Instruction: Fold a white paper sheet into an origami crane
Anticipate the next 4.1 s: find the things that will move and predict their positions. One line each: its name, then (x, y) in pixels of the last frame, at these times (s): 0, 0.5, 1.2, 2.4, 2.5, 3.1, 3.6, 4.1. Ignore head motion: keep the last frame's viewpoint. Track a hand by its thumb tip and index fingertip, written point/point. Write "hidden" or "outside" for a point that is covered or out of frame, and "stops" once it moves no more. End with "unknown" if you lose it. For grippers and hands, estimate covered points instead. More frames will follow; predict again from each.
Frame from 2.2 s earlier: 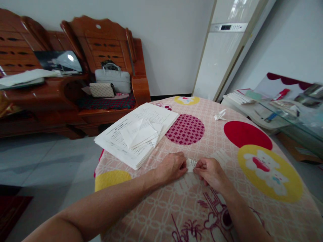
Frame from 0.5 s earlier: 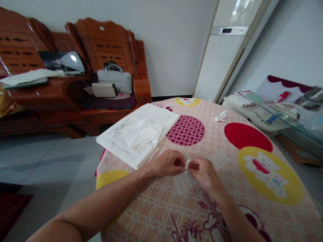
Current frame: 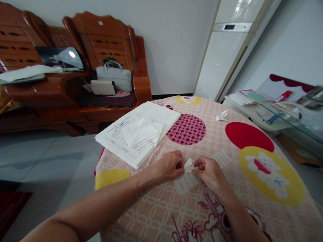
left hand: (181, 170)/(181, 172) (181, 169)/(180, 171) (181, 168)/(180, 170) (176, 169)/(182, 165) (177, 170)/(184, 164) stops

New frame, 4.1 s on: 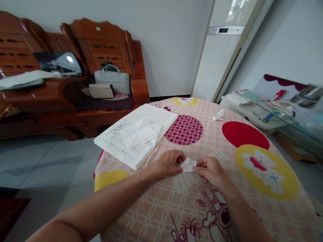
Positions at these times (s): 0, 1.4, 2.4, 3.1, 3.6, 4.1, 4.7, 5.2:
left hand: (180, 170)/(184, 163) (194, 164)/(191, 169) (186, 168)/(189, 159) (180, 170)/(183, 167) (181, 167)/(182, 169) stops
right hand: (195, 168)/(197, 169) (193, 160)/(193, 159) (191, 163)/(189, 161) (190, 170)/(188, 169) (189, 175)/(190, 180) (190, 174)/(189, 178) stops

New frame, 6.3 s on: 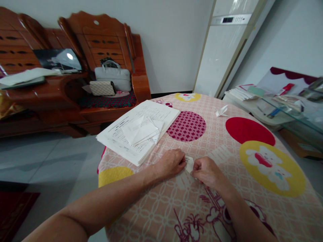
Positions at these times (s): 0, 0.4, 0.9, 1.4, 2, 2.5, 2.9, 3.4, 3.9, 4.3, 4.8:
small folded white paper: (189, 164) (190, 165) (191, 166) (192, 160) (192, 156) (192, 157) (191, 161) (191, 161) (191, 161) (190, 163) (191, 168)
left hand: (184, 162)/(182, 164) (183, 163)/(182, 164) (184, 163)/(183, 164) (186, 156)/(186, 153) (193, 159)/(187, 163) (190, 150)/(187, 164) (193, 157)/(189, 162) (191, 155)/(191, 150) (192, 156)/(185, 158) (190, 155)/(183, 159) (189, 162)/(192, 162)
right hand: (196, 173)/(196, 176) (199, 178)/(199, 180) (196, 167)/(198, 172) (193, 160)/(197, 166) (190, 160)/(191, 166) (191, 161)/(194, 168) (187, 165)/(189, 170) (189, 163)/(189, 168) (189, 161)/(187, 163) (188, 161)/(187, 167) (194, 165)/(196, 168)

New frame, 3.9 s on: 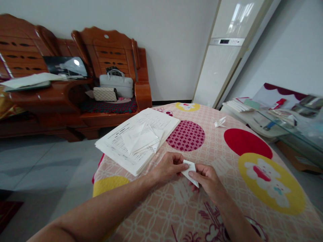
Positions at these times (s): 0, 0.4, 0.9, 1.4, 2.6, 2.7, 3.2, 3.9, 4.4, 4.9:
small folded white paper: (190, 172) (190, 174) (189, 179) (190, 178) (191, 182) (191, 181) (191, 183) (192, 174) (192, 183) (193, 178)
left hand: (191, 167)/(184, 169) (189, 166)/(182, 170) (188, 173)/(191, 173) (184, 173)/(193, 165) (190, 176)/(190, 173) (190, 176)/(190, 173) (189, 179)/(190, 173) (194, 169)/(189, 169) (196, 175)/(191, 176) (195, 172)/(190, 174)
right hand: (189, 172)/(186, 175) (188, 172)/(186, 178) (193, 176)/(195, 180) (197, 173)/(195, 175) (196, 175)/(195, 178) (196, 176)/(195, 176) (196, 178)/(198, 177) (196, 167)/(197, 174) (196, 173)/(197, 178) (200, 168)/(199, 174)

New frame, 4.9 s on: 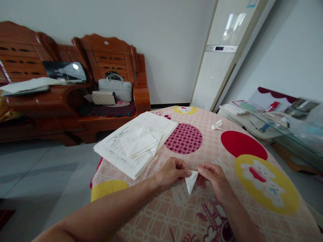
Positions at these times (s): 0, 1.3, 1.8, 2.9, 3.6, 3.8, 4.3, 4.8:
small folded white paper: (191, 180) (193, 182) (193, 182) (193, 176) (192, 174) (191, 176) (191, 176) (188, 168)
left hand: (193, 175)/(188, 177) (189, 176)/(189, 176) (193, 174)/(190, 171) (193, 174)/(190, 170) (186, 170)/(190, 167) (187, 172)/(190, 169) (190, 175)/(194, 167) (188, 161)/(186, 161)
right hand: (198, 170)/(197, 176) (194, 174)/(196, 180) (192, 173)/(195, 179) (194, 167)/(192, 173) (194, 169)/(194, 176) (193, 170)/(193, 177) (193, 168)/(191, 176) (193, 166)/(190, 168)

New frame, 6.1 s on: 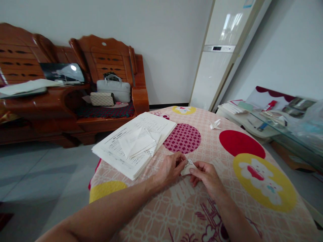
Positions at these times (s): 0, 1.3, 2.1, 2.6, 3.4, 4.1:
left hand: (188, 161)/(186, 164) (185, 155)/(183, 160) (185, 157)/(183, 161) (182, 158)/(181, 159) (190, 168)/(191, 160) (189, 168)/(192, 159)
right hand: (190, 169)/(189, 170) (193, 168)/(190, 166) (194, 166)/(190, 166) (192, 167)/(189, 166) (190, 168)/(188, 164) (196, 163)/(189, 165)

